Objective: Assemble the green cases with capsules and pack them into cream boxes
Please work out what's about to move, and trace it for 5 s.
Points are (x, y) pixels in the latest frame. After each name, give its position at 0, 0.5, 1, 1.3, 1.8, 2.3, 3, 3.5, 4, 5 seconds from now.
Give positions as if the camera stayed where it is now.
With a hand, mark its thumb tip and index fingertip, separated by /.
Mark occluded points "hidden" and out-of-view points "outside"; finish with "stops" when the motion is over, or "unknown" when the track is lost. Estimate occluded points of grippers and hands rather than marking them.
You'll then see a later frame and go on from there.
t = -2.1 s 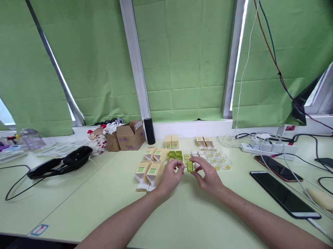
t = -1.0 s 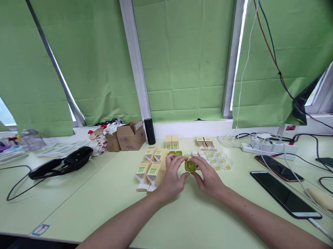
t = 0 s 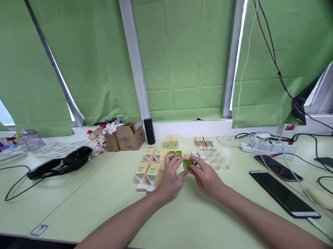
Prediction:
green case with yellow ring: (188, 165) (189, 165) (188, 165) (188, 165) (189, 163) (188, 164) (190, 164) (190, 167) (186, 162) (181, 158)
left hand: (186, 170)/(188, 159) (186, 170)/(188, 159) (186, 170)/(188, 159) (186, 170)/(188, 159) (186, 166)/(186, 158) (185, 160)/(185, 166) (183, 166)/(184, 160) (190, 172)/(189, 158) (188, 168)/(185, 157) (181, 162)/(181, 154)
right hand: (193, 170)/(186, 166) (194, 170)/(186, 167) (194, 169)/(187, 166) (194, 169)/(186, 167) (193, 170)/(189, 158) (194, 170)/(189, 159) (193, 169)/(190, 158) (195, 166)/(188, 160) (202, 155)/(199, 153) (199, 164)/(194, 160)

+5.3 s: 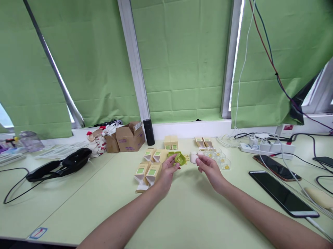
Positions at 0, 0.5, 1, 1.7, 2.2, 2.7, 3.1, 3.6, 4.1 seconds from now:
green case with yellow ring: (180, 160) (181, 160) (182, 160) (181, 162) (182, 162) (185, 163) (186, 164) stops
white capsule: (194, 158) (195, 160) (195, 161) (196, 164) (193, 162) (192, 163) stops
left hand: (181, 163)/(180, 154) (181, 163)/(181, 155) (182, 163)/(181, 155) (184, 163)/(182, 157) (185, 163)/(182, 159) (188, 164)/(184, 158) (190, 165)/(185, 159) (192, 168)/(186, 164) (194, 169)/(187, 165)
right hand: (195, 159)/(193, 160) (197, 159)/(194, 159) (194, 164)/(195, 158) (191, 169)/(194, 162) (192, 165)/(193, 159) (192, 163)/(191, 164) (191, 163)/(190, 168) (191, 164)/(190, 170) (191, 165)/(187, 160)

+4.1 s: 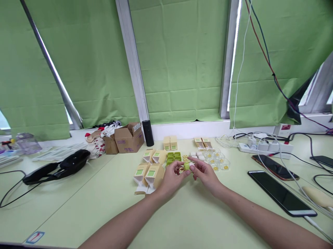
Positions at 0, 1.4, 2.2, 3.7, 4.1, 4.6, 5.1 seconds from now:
left hand: (193, 170)/(186, 166) (189, 167)/(188, 159) (189, 166)/(188, 159) stops
right hand: (190, 165)/(186, 161) (189, 173)/(185, 163) (190, 171)/(184, 164) (191, 172)/(184, 164) (191, 173)/(184, 167) stops

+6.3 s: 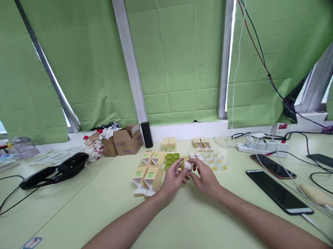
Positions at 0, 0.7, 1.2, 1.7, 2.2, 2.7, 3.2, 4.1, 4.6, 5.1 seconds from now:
green case with yellow ring: (183, 165) (187, 167) (187, 170) (186, 165) (180, 161) (175, 160) stops
white capsule: (188, 166) (188, 162) (187, 162) (185, 163) (184, 164) (180, 161) stops
clear cover with yellow sticker: hidden hidden hidden hidden hidden hidden (185, 181) (188, 169) (188, 169) (187, 172)
left hand: (188, 169)/(184, 159) (181, 171)/(185, 161) (182, 173)/(190, 163) (185, 171)/(186, 160) (181, 161)/(181, 163) (176, 158)/(179, 163) (175, 157)/(178, 162) (174, 156)/(177, 162) (174, 157)/(178, 162) (176, 158)/(180, 163)
right hand: (190, 171)/(188, 163) (190, 163)/(187, 162) (189, 163)/(187, 167) (194, 161)/(193, 168) (216, 167)/(214, 166) (204, 170)/(200, 171) (194, 186)/(186, 170) (193, 166)/(188, 170) (192, 169)/(186, 163) (189, 175)/(186, 163)

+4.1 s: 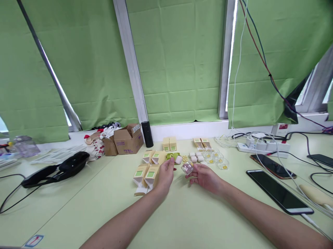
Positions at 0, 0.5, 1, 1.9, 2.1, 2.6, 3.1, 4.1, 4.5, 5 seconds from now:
green case with yellow ring: (174, 158) (174, 158) (176, 159) (179, 161) (180, 162) (182, 163) (184, 164) (186, 167) (186, 164) (186, 164)
white capsule: (178, 160) (179, 160) (180, 161) (183, 165) (184, 165) (185, 166) hidden hidden hidden hidden
left hand: (174, 156)/(178, 161) (174, 156)/(179, 161) (177, 157)/(180, 163) (181, 160)/(182, 165) (180, 160)/(182, 165) (182, 162)/(183, 165) (184, 164)/(184, 166) (184, 163)/(182, 160) (187, 168)/(184, 160) (187, 169)/(184, 161)
right hand: (193, 166)/(188, 169) (192, 168)/(186, 162) (189, 175)/(186, 162) (190, 170)/(188, 162) (190, 170)/(188, 161) (190, 170)/(188, 161) (190, 170)/(188, 162) (186, 175)/(188, 161) (188, 171)/(189, 160) (188, 169)/(188, 161)

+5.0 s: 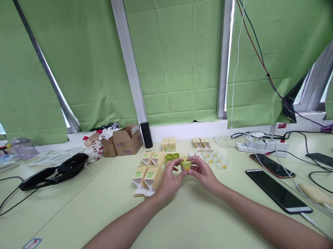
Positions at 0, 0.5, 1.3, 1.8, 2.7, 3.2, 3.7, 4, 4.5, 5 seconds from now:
green case with yellow ring: (186, 165) (188, 160) (187, 162) (185, 165) (186, 173) (187, 176) stops
clear cover with yellow sticker: (187, 169) (190, 165) (191, 163) (189, 166) (187, 179) (187, 182) stops
flattened cream box with green label: (197, 144) (197, 144) (197, 144) (197, 144) (197, 144) (196, 142) (190, 138) (187, 137) (174, 147) (174, 152)
left hand: (187, 170)/(184, 161) (185, 168)/(183, 160) (186, 168)/(182, 160) (189, 171)/(183, 159) (187, 180)/(186, 169) (189, 184)/(187, 173) (181, 168)/(182, 166) (178, 164)/(179, 163) (175, 157)/(177, 152) (177, 160)/(177, 155)
right hand: (187, 170)/(188, 162) (195, 162)/(190, 156) (194, 163)/(192, 156) (189, 173)/(192, 156) (198, 162)/(194, 160) (197, 150)/(196, 149) unknown

